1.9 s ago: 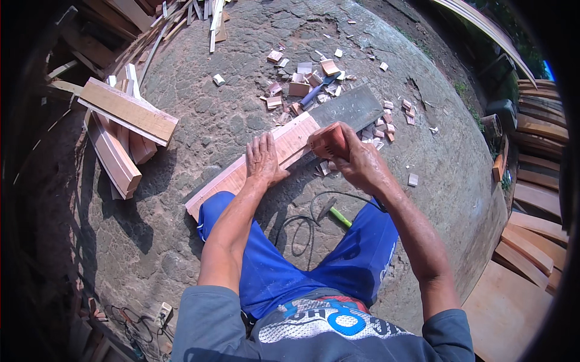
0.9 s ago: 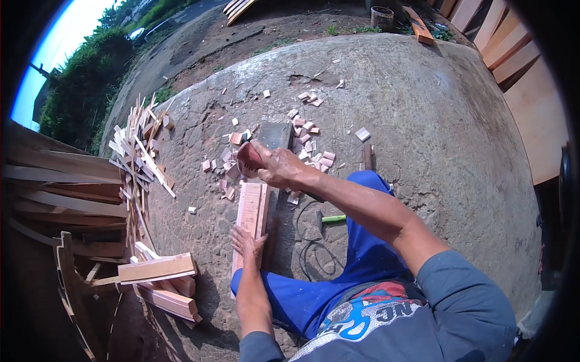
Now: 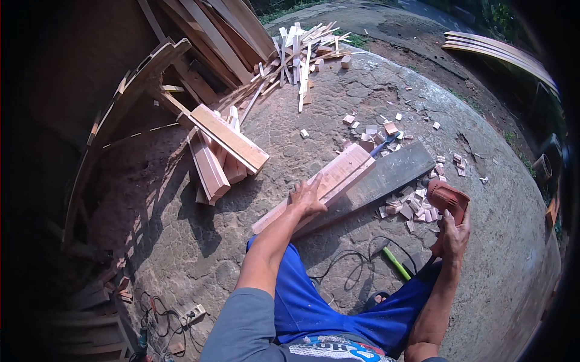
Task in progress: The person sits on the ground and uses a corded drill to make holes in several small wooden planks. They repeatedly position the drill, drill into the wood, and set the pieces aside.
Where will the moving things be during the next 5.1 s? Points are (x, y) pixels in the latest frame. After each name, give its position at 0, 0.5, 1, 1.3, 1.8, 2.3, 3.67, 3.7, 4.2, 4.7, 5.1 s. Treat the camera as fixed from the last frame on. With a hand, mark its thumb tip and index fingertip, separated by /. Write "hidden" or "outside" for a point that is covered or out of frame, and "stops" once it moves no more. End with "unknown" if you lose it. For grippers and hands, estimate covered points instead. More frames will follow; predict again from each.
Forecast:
orange corded drill: (447, 198) (447, 199) (425, 174) (365, 188) (303, 215) (309, 238) hidden hidden outside outside outside
pinkish grooved wooden plank: (319, 187) (218, 135) (227, 155) stops
blue-handled chisel: (384, 144) (384, 144) (384, 144) (384, 144) (384, 144) (384, 144) (372, 161) (375, 159) (369, 176) (362, 188) (362, 188)
left hand: (324, 213)/(319, 172) (226, 109)/(208, 96) (364, 161)/(385, 182) (353, 157)/(373, 162) (281, 188)/(305, 183) (292, 212)/(316, 221) outside outside outside outside outside
right hand: (446, 213)/(460, 199) (447, 214)/(461, 199) (420, 197)/(444, 163) (375, 231)/(380, 193) (398, 270)/(401, 262) (418, 254)/(418, 242) (375, 157)/(382, 154) (373, 159)/(381, 154) (361, 203)/(369, 199) (395, 251)/(400, 245) (392, 225)/(392, 219)

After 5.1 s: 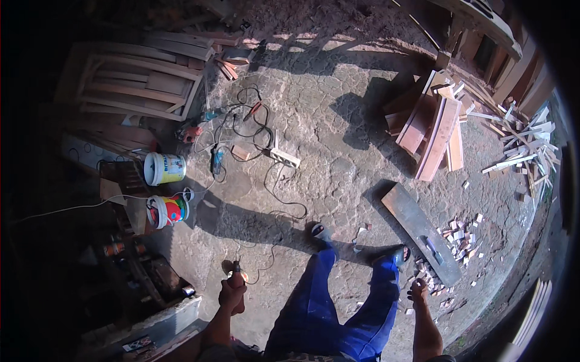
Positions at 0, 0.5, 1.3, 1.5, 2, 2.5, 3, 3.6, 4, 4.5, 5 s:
orange corded drill: (237, 283) (241, 310) (215, 281) (209, 274) (197, 258) (169, 224) (152, 170) (192, 167) (202, 168) (192, 164) (192, 164)
white power strip: (285, 157) (285, 157) (258, 158) (225, 161) (222, 119) (236, 114) stops
left hand: (246, 288)/(229, 282) (267, 320)/(264, 316) (280, 285)/(277, 286) (260, 269)/(259, 271) (235, 263)/(235, 265) (197, 244)/(198, 245) (178, 186)/(182, 193) (207, 174)/(201, 179) (216, 176)/(209, 180) (218, 196)/(222, 195) (209, 136)/(212, 138)
right hand: (412, 280)/(415, 276) (314, 198)/(314, 199) (253, 166)/(252, 166) (218, 153)/(218, 155) (204, 136)/(211, 135) (172, 147)/(174, 151) (170, 156)/(171, 158) (200, 185)/(205, 179) (200, 179)/(206, 175) (215, 183)/(221, 182) (261, 166)/(267, 168)

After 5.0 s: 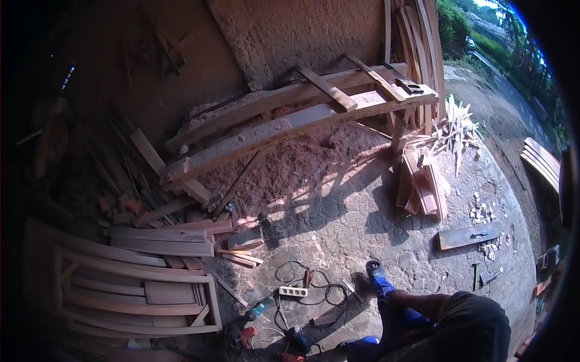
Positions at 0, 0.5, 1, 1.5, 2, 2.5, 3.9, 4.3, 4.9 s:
pinkish grooved wooden plank: (435, 187) (435, 187) (435, 187) (435, 187) (435, 187) (435, 187) (438, 173) (396, 104) (348, 97)
flat brown wooden slat: (326, 88) (326, 88) (334, 80) (321, 84) (312, 93) stops
left hand: (315, 319)/(314, 319) (327, 242)/(319, 246) (358, 112)/(338, 108) (342, 118)/(328, 108) (323, 129)/(312, 117) (366, 123)/(359, 107) (444, 129)/(451, 145) (397, 99)/(405, 102) (354, 81)/(350, 78)
right hand: (382, 300)/(384, 299) (416, 233)/(415, 237) (425, 225)/(423, 229) (407, 176)/(406, 180) (402, 182)/(400, 186) (426, 191)/(419, 198) (448, 147)/(453, 158) (412, 102)/(423, 93) (360, 97)/(363, 89)

